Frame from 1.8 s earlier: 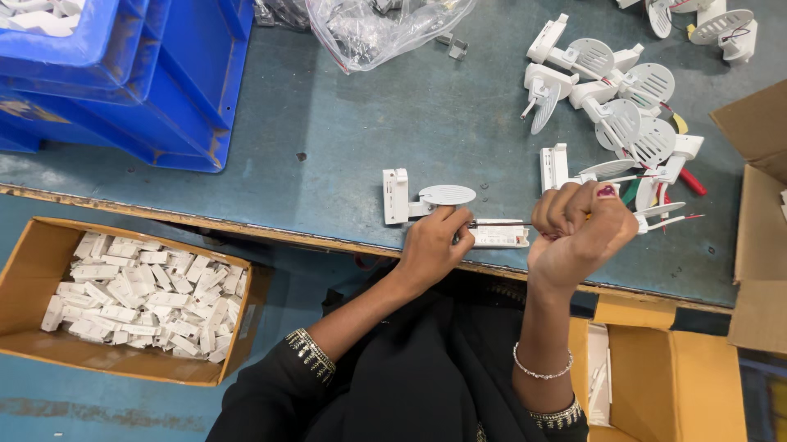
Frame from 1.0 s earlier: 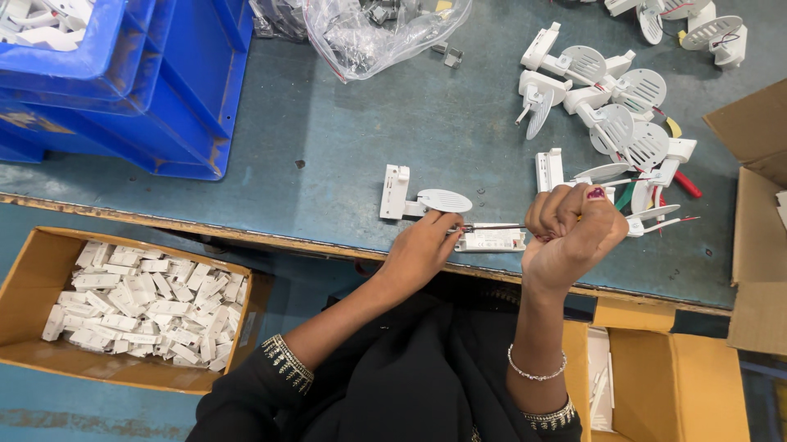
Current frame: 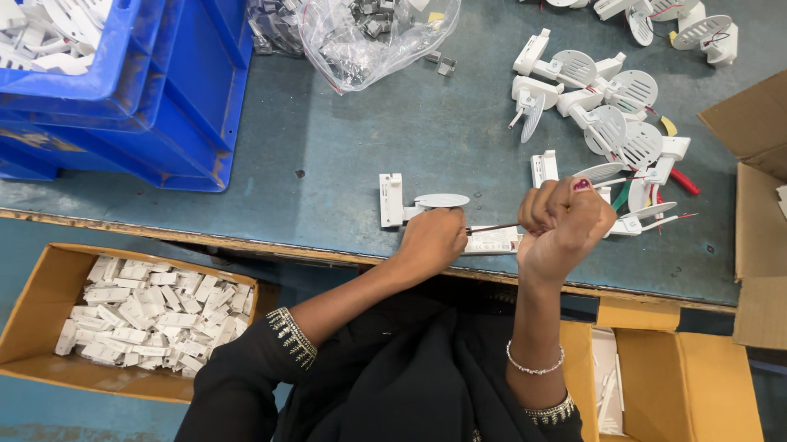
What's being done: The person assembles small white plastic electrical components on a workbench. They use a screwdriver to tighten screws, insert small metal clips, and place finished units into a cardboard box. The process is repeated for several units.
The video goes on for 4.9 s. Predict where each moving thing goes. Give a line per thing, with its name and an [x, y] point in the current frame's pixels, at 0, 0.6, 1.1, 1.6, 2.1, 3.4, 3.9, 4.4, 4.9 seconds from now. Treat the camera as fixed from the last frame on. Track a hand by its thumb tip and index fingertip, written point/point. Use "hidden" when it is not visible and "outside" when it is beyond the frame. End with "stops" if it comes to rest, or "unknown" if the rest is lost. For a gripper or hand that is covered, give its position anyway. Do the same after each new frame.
yellow-handled screwdriver: [519, 225] [575, 223] [534, 216] stops
white lamp mount with slotted disc: [416, 206] [416, 198] [417, 193] [420, 187] [421, 191] [426, 190] stops
white rectangular LED driver: [492, 241] [492, 241] [492, 241] [492, 241] [492, 241] [478, 233] [478, 231] [474, 232] [510, 243]
small grey clip cover: [445, 66] [445, 66] [445, 66] [456, 73] [530, 201] [494, 220] [500, 218] [495, 217] hidden
left hand: [459, 230]/[454, 230] [452, 228]/[449, 222] [449, 224]/[449, 217] [452, 219]/[452, 213] [453, 223]/[454, 217] [460, 224]/[459, 215] [459, 221]/[460, 212] [457, 224]/[459, 216] [461, 236]/[472, 216]
right hand: [583, 182]/[565, 225] [647, 245]/[624, 240] [503, 153]/[508, 137] [451, 84]/[462, 76] [517, 217]/[513, 197] [469, 233]/[473, 211] [470, 225]/[476, 213] [466, 226]/[472, 216] [466, 246]/[476, 226]

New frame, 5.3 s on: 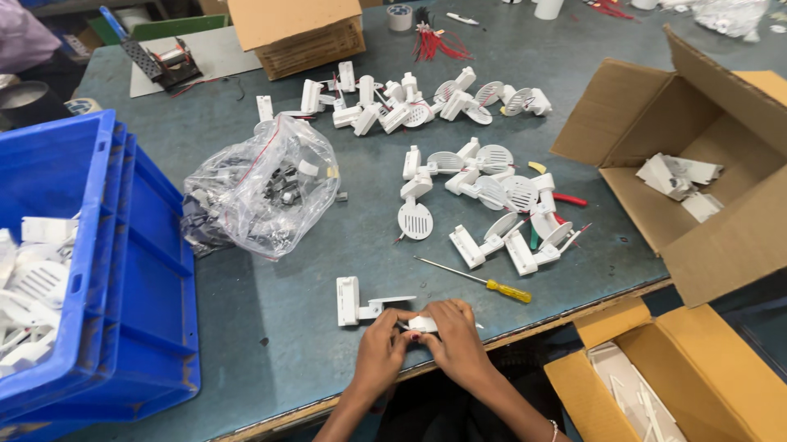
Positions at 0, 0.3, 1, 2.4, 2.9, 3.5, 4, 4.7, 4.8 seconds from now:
white lamp mount with slotted disc: [416, 207] [416, 207] [416, 207] [416, 207] [406, 210] [384, 213] [352, 292] [375, 308] [374, 311]
white rectangular LED driver: hidden hidden hidden [666, 173] [593, 258] [545, 338] [460, 304] stops
right hand: [422, 336]/[424, 318] [418, 337]/[421, 315] [424, 344]/[422, 319] [645, 178]/[669, 159] [606, 267]/[606, 240] [561, 351]/[549, 326] [440, 328]/[457, 298] [424, 328]/[418, 320] [424, 329]/[418, 324]

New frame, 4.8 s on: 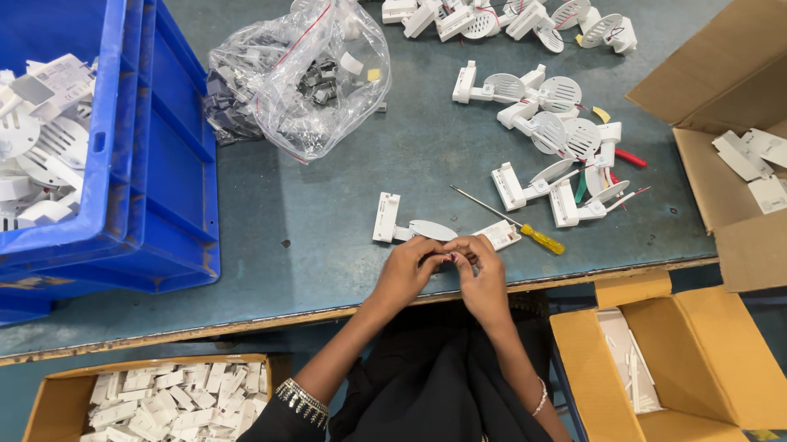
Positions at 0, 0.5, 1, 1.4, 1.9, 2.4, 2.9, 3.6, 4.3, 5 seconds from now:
yellow-handled screwdriver: [513, 222] [513, 222] [513, 222] [513, 222] [556, 219] [602, 263] [539, 257] [515, 255] [502, 250] [497, 252]
white rectangular LED driver: [496, 236] [496, 236] [482, 243] [472, 266] [478, 264] stops
right hand: [456, 255]/[452, 249] [464, 258]/[473, 249] [486, 245]/[488, 228] [482, 264]/[485, 247] [590, 239]/[600, 228] [738, 251]/[668, 272] [625, 233]/[599, 273] [588, 233]/[574, 266] [564, 226]/[558, 256] [556, 224]/[552, 256]

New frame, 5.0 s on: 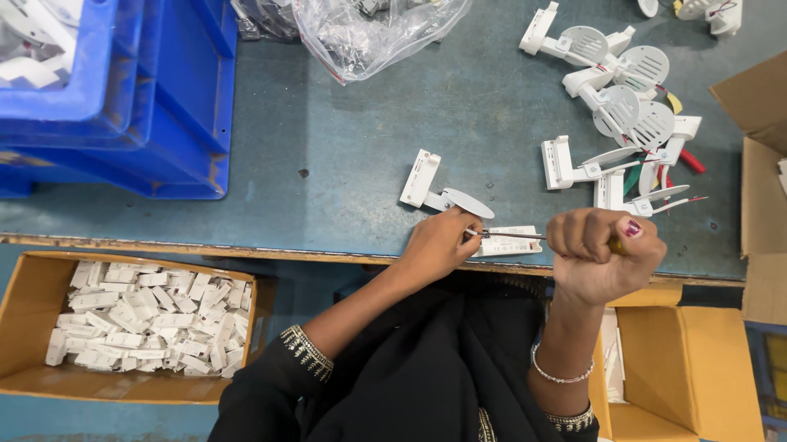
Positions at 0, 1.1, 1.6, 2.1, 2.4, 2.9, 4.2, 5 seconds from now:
white lamp mount with slotted disc: [439, 196] [437, 192] [440, 198] [437, 196] [437, 193] [435, 193] [442, 185] [441, 178]

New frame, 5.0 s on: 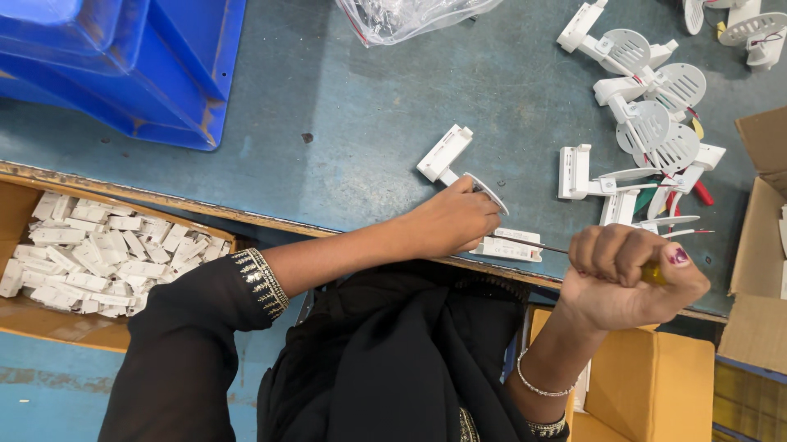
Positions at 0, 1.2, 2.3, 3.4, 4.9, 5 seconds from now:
yellow-handled screwdriver: [569, 253] [573, 254] [572, 256] [562, 214] stops
white lamp mount with slotted disc: [455, 173] [456, 177] [457, 189] [466, 189] stops
clear plastic bag of clips: [412, 10] [412, 10] [412, 10] outside outside outside
left hand: [478, 234]/[479, 232] [485, 233]/[480, 233] [465, 247]/[476, 238] [472, 14]/outside [470, 271]/[473, 278] [472, 271]/[477, 279]
right hand: [680, 254]/[633, 286] [685, 252]/[636, 286] [629, 288]/[615, 282] [566, 241]/[576, 248] [482, 306]/[489, 274] [484, 308]/[492, 277]

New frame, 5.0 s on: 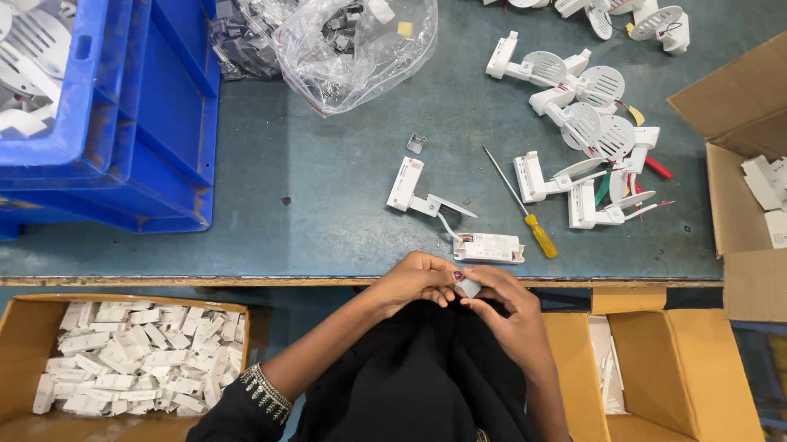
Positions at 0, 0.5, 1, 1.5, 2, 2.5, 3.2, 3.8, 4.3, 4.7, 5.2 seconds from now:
white lamp mount with slotted disc: [424, 200] [424, 200] [424, 200] [424, 200] [422, 200] [420, 199] [424, 196] [426, 207] [429, 215] stops
white rectangular LED driver: [488, 248] [488, 248] [486, 249] [484, 250] [480, 247] [478, 246] [471, 246] [491, 248] [479, 247] stops
small grey clip cover: [469, 287] [507, 257] [508, 245] [503, 247] [470, 240] [467, 239] [464, 239] hidden hidden hidden hidden
left hand: [454, 273]/[462, 280] [446, 243]/[453, 227] [445, 240]/[451, 228] [445, 238]/[451, 228] [445, 238]/[450, 226] [443, 237]/[450, 226] [450, 242]/[455, 223] [456, 251]/[455, 229] [460, 257]/[457, 235] [462, 263]/[464, 242] [459, 251]/[461, 241]
right hand: [470, 302]/[470, 273] [507, 267]/[510, 246] [509, 252]/[504, 234] [492, 250]/[500, 233] [459, 251]/[470, 225] [465, 249]/[463, 228] [465, 243]/[467, 229] [460, 260]/[465, 245] [463, 263]/[478, 242] stops

